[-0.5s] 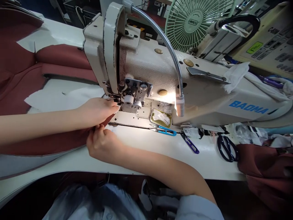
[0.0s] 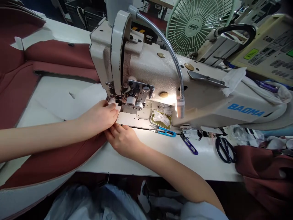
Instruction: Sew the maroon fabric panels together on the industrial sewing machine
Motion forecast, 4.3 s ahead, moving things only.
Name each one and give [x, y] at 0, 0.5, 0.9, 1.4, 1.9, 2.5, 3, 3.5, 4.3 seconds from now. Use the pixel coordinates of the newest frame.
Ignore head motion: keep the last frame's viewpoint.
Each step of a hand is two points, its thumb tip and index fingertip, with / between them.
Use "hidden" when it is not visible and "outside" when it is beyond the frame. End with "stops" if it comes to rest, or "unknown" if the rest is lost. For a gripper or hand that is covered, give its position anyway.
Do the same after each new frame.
large maroon sewn fabric cover with white backing: [30, 92] [28, 88] [29, 85] [28, 82] [28, 78] [24, 75] [23, 75] [31, 75] [32, 74]
right hand: [111, 134]/[107, 129] [113, 131]/[109, 125] [113, 131]/[109, 124] [112, 131]/[109, 123] [112, 131]/[109, 122] [114, 130]/[110, 121] [112, 134]/[109, 124] [111, 130]/[108, 125] [114, 124]/[113, 126]

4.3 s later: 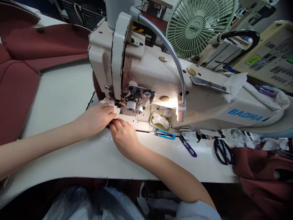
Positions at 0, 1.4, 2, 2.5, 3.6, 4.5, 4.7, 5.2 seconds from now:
large maroon sewn fabric cover with white backing: [25, 76] outside [11, 89] [21, 96] outside [28, 125] [32, 122] [38, 117]
left hand: [109, 118]/[111, 122] [116, 106]/[115, 110] outside [30, 93]/[20, 100] [80, 127]/[95, 128] [107, 103]/[115, 106] [107, 102]/[114, 105] [110, 101]/[114, 105]
right hand: [113, 128]/[112, 129] [120, 118]/[115, 111] [116, 119]/[109, 116] [116, 121]/[110, 118] [85, 146]/[81, 136] [114, 125]/[111, 120] [116, 124]/[112, 118] [117, 124]/[113, 118]

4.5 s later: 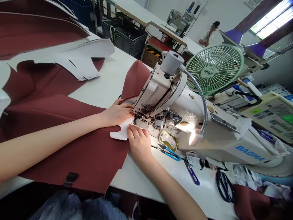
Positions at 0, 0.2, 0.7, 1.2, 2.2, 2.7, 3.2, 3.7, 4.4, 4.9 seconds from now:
large maroon sewn fabric cover with white backing: [64, 119] [68, 117] [73, 114] [77, 111] [78, 107] [80, 111] [81, 113] [90, 102] [93, 96] [97, 93]
left hand: [128, 114]/[132, 117] [128, 113]/[132, 117] [130, 112]/[131, 117] [133, 112]/[131, 116] [131, 113]/[131, 117] [120, 141]/[133, 133] [126, 133]/[133, 129] [130, 124]/[134, 124] [128, 121]/[132, 124] [130, 118]/[133, 122]
right hand: [129, 135]/[127, 129] [131, 134]/[128, 128] [131, 135]/[128, 128] [133, 133]/[131, 126] [131, 136]/[128, 128] [133, 135]/[133, 133] [129, 140]/[128, 141] [128, 136]/[126, 130] stops

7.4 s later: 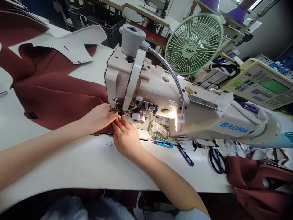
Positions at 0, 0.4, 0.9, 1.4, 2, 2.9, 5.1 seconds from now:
large maroon sewn fabric cover with white backing: [66, 92] [64, 92] [66, 88] [69, 86] [69, 85] [24, 183] [7, 203]
left hand: [117, 116]/[115, 120] [115, 118]/[115, 123] [112, 120]/[116, 120] [115, 117]/[115, 119] [65, 110]/[66, 92] [74, 108]/[75, 91] outside
right hand: [114, 133]/[111, 123] [112, 135]/[109, 126] [111, 134]/[111, 121] [112, 132]/[111, 120] [115, 128]/[113, 124] [84, 128]/[95, 111] [89, 166]/[98, 164]

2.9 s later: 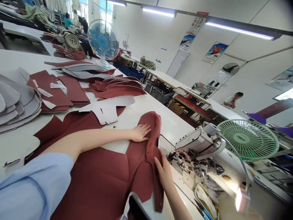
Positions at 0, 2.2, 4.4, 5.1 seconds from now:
large maroon sewn fabric cover with white backing: [105, 171] [90, 178] hidden hidden
left hand: [149, 140]/[151, 130] [129, 113]/[130, 108] unknown
right hand: [156, 157]/[159, 149] [160, 188]/[157, 192] unknown

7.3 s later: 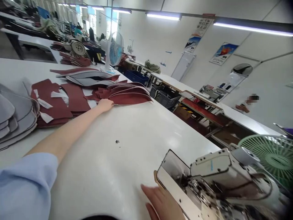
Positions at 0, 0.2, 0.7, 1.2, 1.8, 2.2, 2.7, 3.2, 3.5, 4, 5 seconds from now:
curved tapered maroon panel: [128, 99] [129, 100] [131, 103] [136, 135] [153, 160] [157, 162] [164, 151] [168, 154] [173, 157] [174, 158] [175, 153]
short maroon panel with grey backing: [76, 98] [76, 98] [76, 98] [76, 98] [77, 98] [78, 102] [149, 150] [154, 160] [156, 158] [158, 159] [158, 155]
left hand: [115, 107]/[112, 105] [115, 108]/[113, 105] [117, 110]/[115, 106] [136, 158]/[139, 155] [91, 110]/[87, 111] [92, 97]/[92, 103] [170, 188]/[172, 193] [170, 204]/[184, 204] [168, 194]/[182, 199] [169, 198]/[184, 206] [172, 193]/[181, 198]
right hand: [144, 196]/[135, 181] [140, 169]/[131, 158] [141, 172]/[133, 166] [143, 176]/[134, 159] [155, 205]/[144, 180] [156, 217]/[144, 184] [158, 216]/[151, 193] [168, 212]/[165, 211] [172, 216]/[168, 206] [173, 218]/[169, 209] [178, 214]/[172, 203]

